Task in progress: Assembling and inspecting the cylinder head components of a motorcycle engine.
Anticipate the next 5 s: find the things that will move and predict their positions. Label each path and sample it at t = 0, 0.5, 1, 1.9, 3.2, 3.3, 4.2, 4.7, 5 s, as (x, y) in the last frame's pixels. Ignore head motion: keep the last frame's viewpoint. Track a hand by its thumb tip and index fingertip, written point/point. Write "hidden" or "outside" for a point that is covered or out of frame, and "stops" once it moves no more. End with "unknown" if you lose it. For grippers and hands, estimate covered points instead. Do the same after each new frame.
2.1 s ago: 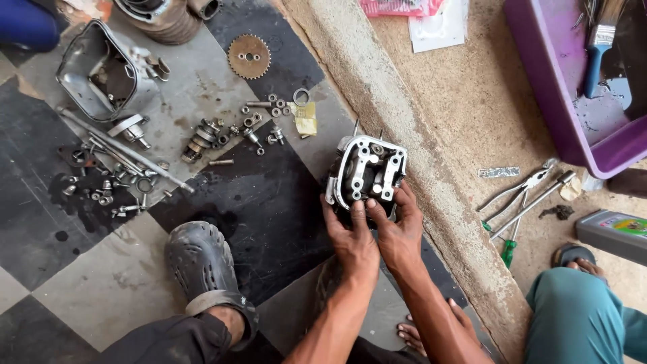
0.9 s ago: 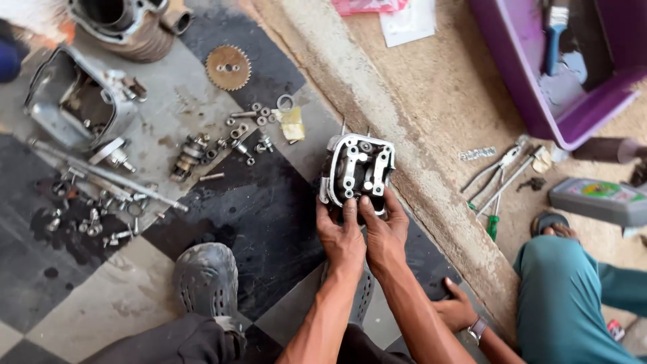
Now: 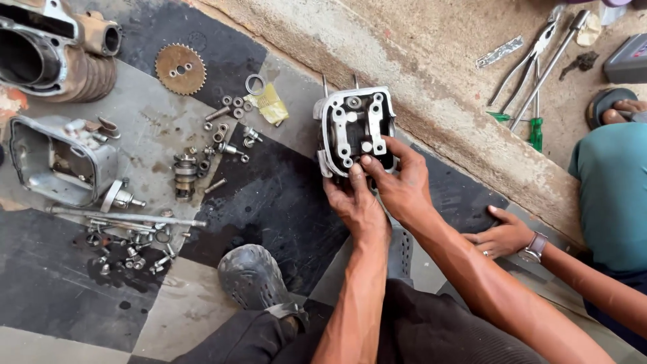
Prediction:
aluminium cylinder head: (355, 132) (351, 134) (349, 139) (352, 129) (346, 119) (344, 121) (337, 126) (264, 179) (238, 186)
dark blue rag: hidden hidden hidden hidden hidden hidden (360, 177) (326, 158) (368, 148)
left hand: (357, 166)/(332, 154) (353, 169)/(345, 155) (348, 172)/(346, 160) (351, 164)/(359, 154) (343, 156)/(351, 143) (344, 157)/(352, 147) (346, 113)/(304, 116) (204, 170)/(242, 143) (186, 190)/(224, 153)
right hand: (364, 160)/(370, 143) (362, 162)/(372, 145) (359, 168)/(368, 150) (361, 161)/(367, 139) (357, 153)/(359, 137) (358, 153)/(359, 139) (401, 105)/(364, 107) (325, 188)/(311, 150) (363, 152)/(356, 132)

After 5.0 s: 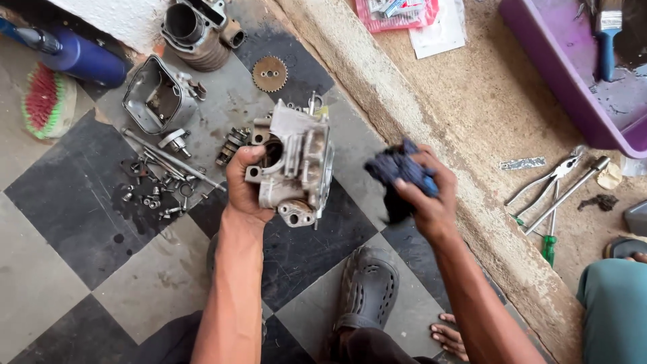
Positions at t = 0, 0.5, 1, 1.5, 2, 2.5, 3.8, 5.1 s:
aluminium cylinder head: (291, 164) (304, 169) (302, 177) (311, 178) (341, 180) (347, 185) (410, 172) (554, 214)
dark blue rag: (400, 178) (401, 192) (476, 197) (395, 226) stops
left hand: (257, 148)/(292, 137) (265, 149)/(279, 151) (268, 155)/(284, 154) (275, 154)/(291, 160) (312, 158)/(334, 158) (304, 161)/(344, 157) (401, 152)/(402, 153) (469, 187)/(481, 196)
right hand: (395, 180)/(394, 167) (392, 188)/(400, 183) (534, 161)/(496, 159) (392, 199)/(391, 192) (376, 191)/(372, 196) (390, 191)/(388, 196) (454, 167)/(439, 140) (586, 214)/(555, 146)

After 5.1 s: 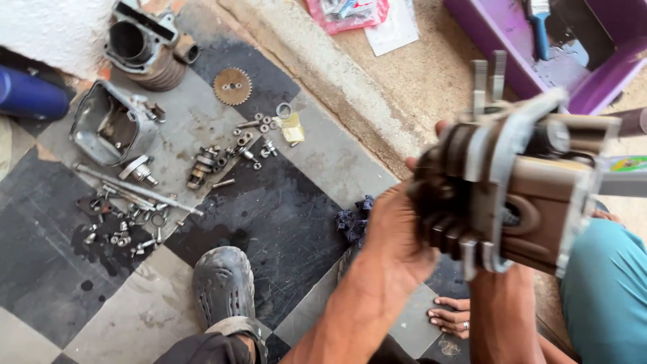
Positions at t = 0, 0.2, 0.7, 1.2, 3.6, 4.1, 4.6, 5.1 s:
aluminium cylinder head: (511, 182) (494, 185) (542, 211) (503, 201) (370, 117) (357, 138) (331, 150) (488, 221)
left hand: (429, 169)/(442, 176) (429, 174)/(441, 174) (465, 171)/(468, 176) (431, 161)/(433, 151) (273, 217)/(288, 203) (245, 188)/(266, 172) (253, 114)/(281, 93) (385, 157)/(387, 130)
right hand: (538, 177)/(500, 117) (533, 174)/(495, 117) (551, 189)/(513, 132) (500, 116)/(472, 116) unknown

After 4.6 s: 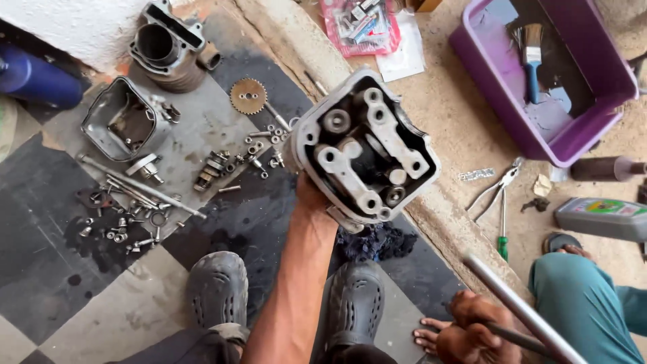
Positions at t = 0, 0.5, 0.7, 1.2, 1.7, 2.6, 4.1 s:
aluminium cylinder head: (364, 148) (501, 213) (535, 218) (570, 225) (565, 225) (308, 142) (293, 200)
dark blue rag: (375, 244) (375, 244) (375, 244) (375, 244) (375, 244) (375, 244) (408, 162)
T-handle socket wrench: hidden (435, 272) (446, 270) (464, 268) (453, 271) (439, 214) (459, 246)
left hand: (302, 108)/(326, 94) (416, 154)/(417, 133) (422, 151)/(424, 131) (357, 112)/(331, 83) (422, 184)/(435, 178) (241, 165)/(291, 122) (301, 163)/(337, 151)

